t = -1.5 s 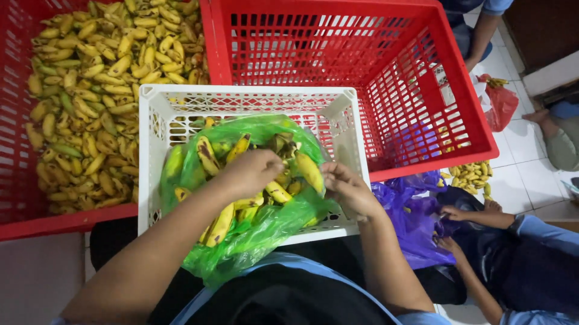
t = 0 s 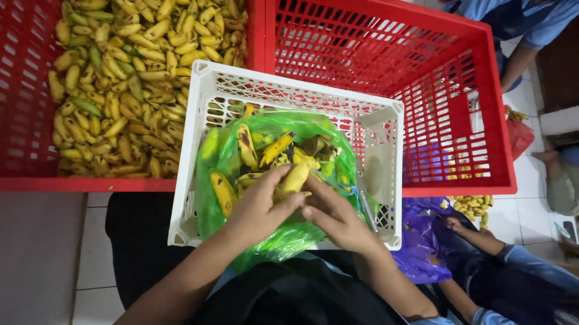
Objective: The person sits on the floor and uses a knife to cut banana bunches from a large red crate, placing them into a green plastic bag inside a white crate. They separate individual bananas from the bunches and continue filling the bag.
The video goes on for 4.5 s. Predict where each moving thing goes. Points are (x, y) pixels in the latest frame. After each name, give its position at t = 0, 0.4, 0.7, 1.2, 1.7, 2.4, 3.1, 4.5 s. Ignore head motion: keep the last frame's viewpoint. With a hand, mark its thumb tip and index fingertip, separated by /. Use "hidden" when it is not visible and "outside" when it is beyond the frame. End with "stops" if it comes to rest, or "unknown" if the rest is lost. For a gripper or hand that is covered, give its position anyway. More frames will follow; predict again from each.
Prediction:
green plastic bag: (276, 185) (276, 185) (276, 185) (276, 185) (276, 185) (278, 186) (275, 183) (288, 187)
small yellow banana: (293, 180) (187, 121) hidden hidden hidden hidden hidden hidden
golden yellow banana: (223, 193) (223, 193) (224, 205) (201, 181) (132, 105) hidden hidden hidden
small spotted yellow banana: (247, 209) (247, 209) (239, 215) (301, 172) (178, 72) hidden hidden hidden
bruised yellow banana: (276, 149) (276, 149) (276, 149) (276, 149) (276, 149) (276, 149) (307, 150) (337, 169)
left hand: (302, 200)/(295, 169) (208, 147)/(190, 108) (218, 199)/(234, 177) (209, 191)/(212, 172) (144, 107)/(133, 100) (237, 142)/(250, 132) (237, 149)/(243, 137) (261, 150)/(261, 144)
right hand: (306, 211)/(295, 186) (276, 212)/(266, 193) (242, 202)/(229, 195) (306, 172)/(290, 162) (227, 98)/(212, 78) (311, 160)/(310, 149) (318, 145)/(324, 134) (355, 167)/(344, 163)

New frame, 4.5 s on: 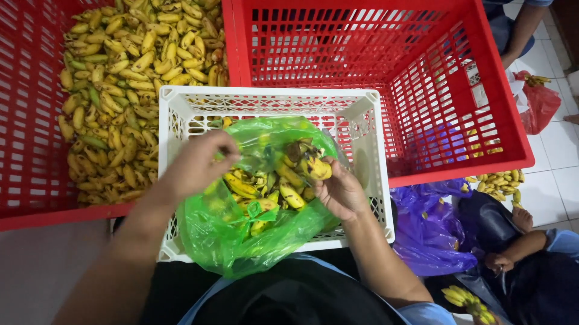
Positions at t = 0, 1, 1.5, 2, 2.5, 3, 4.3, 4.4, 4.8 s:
brown banana stalk: (303, 151) (303, 151) (303, 151) (303, 151) (303, 151) (303, 151) (303, 151) (303, 151) (300, 139)
bruised yellow banana: (317, 168) (284, 172) (289, 178) (295, 208) stops
small yellow banana: hidden hidden hidden (288, 169) (317, 165) (326, 165) (170, 130) (116, 112) hidden
small spotted yellow banana: hidden hidden hidden hidden (235, 155) (221, 180) (185, 155) (132, 142) hidden
left hand: (236, 161)/(236, 155) (290, 185)/(280, 169) (285, 197)/(278, 176) (231, 164)/(237, 159) (223, 166)/(218, 150) (210, 165)/(209, 158) (178, 167)/(186, 130) (121, 144)/(127, 119) (250, 177)/(249, 181)
right hand: (336, 163)/(326, 161) (301, 192)/(303, 182) (362, 150)/(364, 155) (304, 182)/(302, 172) (339, 156)/(325, 157) (343, 155)/(329, 158) (338, 151)/(333, 141) (325, 150)/(325, 144) (282, 164)/(286, 158)

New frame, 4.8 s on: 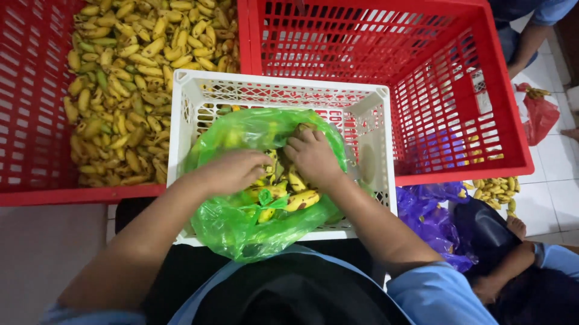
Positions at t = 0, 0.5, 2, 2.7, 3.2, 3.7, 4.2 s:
green plastic bag: (265, 183) (265, 166) (263, 170) stops
brown banana stalk: (305, 133) (316, 120) (328, 127) stops
pair of yellow bananas: hidden hidden (129, 130) (248, 147) (234, 171) (226, 162) (204, 130)
small dark-tipped banana: hidden hidden hidden hidden (318, 140) (307, 138) hidden
left hand: (254, 167)/(253, 172) (230, 132)/(227, 138) (138, 155)/(129, 142) (219, 144)/(253, 155) (212, 165)/(235, 161) (201, 158)/(225, 151) (192, 144)/(199, 130)
right hand: (286, 156)/(290, 151) (298, 144)/(296, 135) (294, 160)/(291, 149) (294, 159)/(293, 143) (323, 134)/(314, 126) (308, 144)/(310, 134) (280, 169)/(283, 160)

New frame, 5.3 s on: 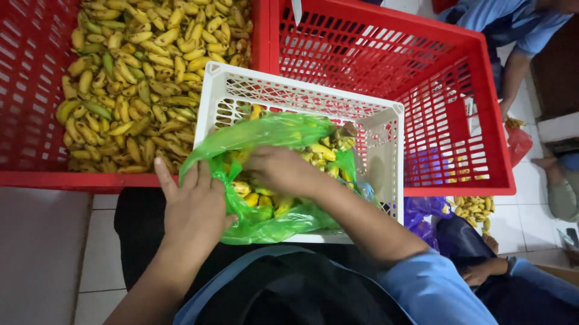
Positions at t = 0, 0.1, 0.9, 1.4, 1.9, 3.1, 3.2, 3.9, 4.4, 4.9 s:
left hand: (231, 219)/(211, 183) (231, 220)/(211, 183) (304, 203)/(295, 176) (238, 151)/(240, 148) (227, 138)/(225, 143) (257, 161)/(257, 142) (247, 157)/(250, 143) (246, 163)/(253, 152) (268, 183)/(257, 172) (250, 234)/(235, 190)
right hand: (258, 172)/(249, 163) (246, 169)/(231, 158) (319, 184)/(310, 164) (323, 186)/(322, 167) (324, 183)/(325, 171) (328, 178)/(328, 171) (328, 179)/(329, 171) (328, 177)/(329, 171) (311, 185)/(314, 177) (327, 180)/(325, 166)

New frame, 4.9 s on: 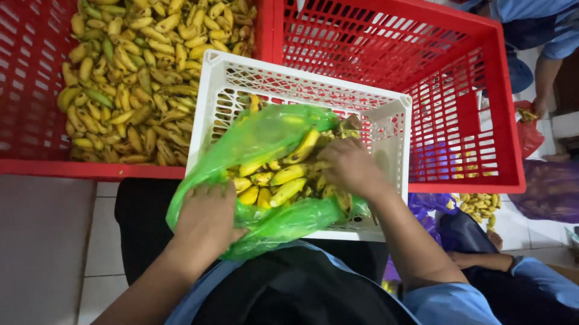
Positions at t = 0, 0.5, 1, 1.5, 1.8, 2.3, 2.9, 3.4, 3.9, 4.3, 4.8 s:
long pale yellow banana: (288, 191) (285, 195) (322, 175) (225, 141) (146, 123) stops
yellow banana with brown spot: hidden hidden hidden (284, 181) (277, 186) (300, 179) (273, 186) (252, 183) (145, 118) hidden hidden
small yellow banana: hidden hidden hidden hidden hidden hidden hidden hidden (280, 192) (283, 195) (294, 172)
left hand: (243, 230)/(227, 185) (255, 239)/(248, 208) (306, 211)/(295, 183) (222, 171)/(209, 147) (233, 177)/(214, 139) (299, 191)/(288, 172) (261, 185)/(267, 174) (246, 189)/(253, 172) (158, 139)/(113, 107) (266, 208)/(264, 200) (253, 198)/(245, 170)
right hand: (323, 173)/(321, 158) (293, 184)/(283, 167) (336, 173)/(318, 159) (337, 164)/(332, 153) (293, 193)/(284, 173) (318, 176)/(300, 171) (321, 168)/(329, 157) (284, 201)/(284, 190) (303, 180)/(302, 168) (283, 197)/(281, 174) (305, 171)/(300, 155)

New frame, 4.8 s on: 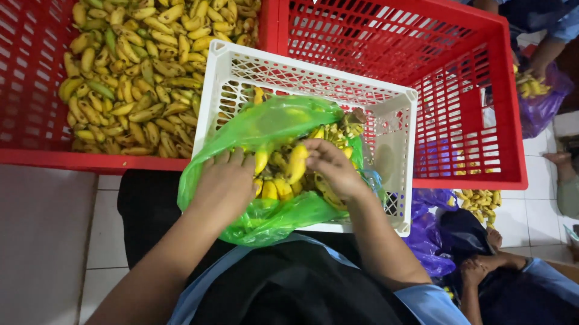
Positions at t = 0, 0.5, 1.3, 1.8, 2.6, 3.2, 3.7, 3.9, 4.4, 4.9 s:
green plastic bag: (270, 172) (270, 172) (270, 172) (270, 172) (269, 161) (277, 156) stops
small yellow banana: (297, 163) (326, 167) (330, 162) (318, 161) (309, 172) (309, 172) hidden hidden hidden hidden
plump yellow banana: (260, 162) (268, 150) (285, 160) (280, 164) (274, 170) stops
left hand: (254, 189)/(247, 161) (264, 163)/(253, 152) (281, 163)/(286, 153) (277, 162)/(277, 154) (255, 131)/(269, 126) (256, 106)/(258, 114) (256, 108)/(250, 111) (256, 106)/(246, 108) (263, 103)/(251, 105) (262, 143)/(262, 125)
right hand: (308, 163)/(303, 147) (340, 164)/(320, 146) (331, 165)/(336, 155) (321, 156)/(336, 143) (322, 159)/(329, 152) (315, 166)/(320, 163) (313, 168)/(319, 168) stops

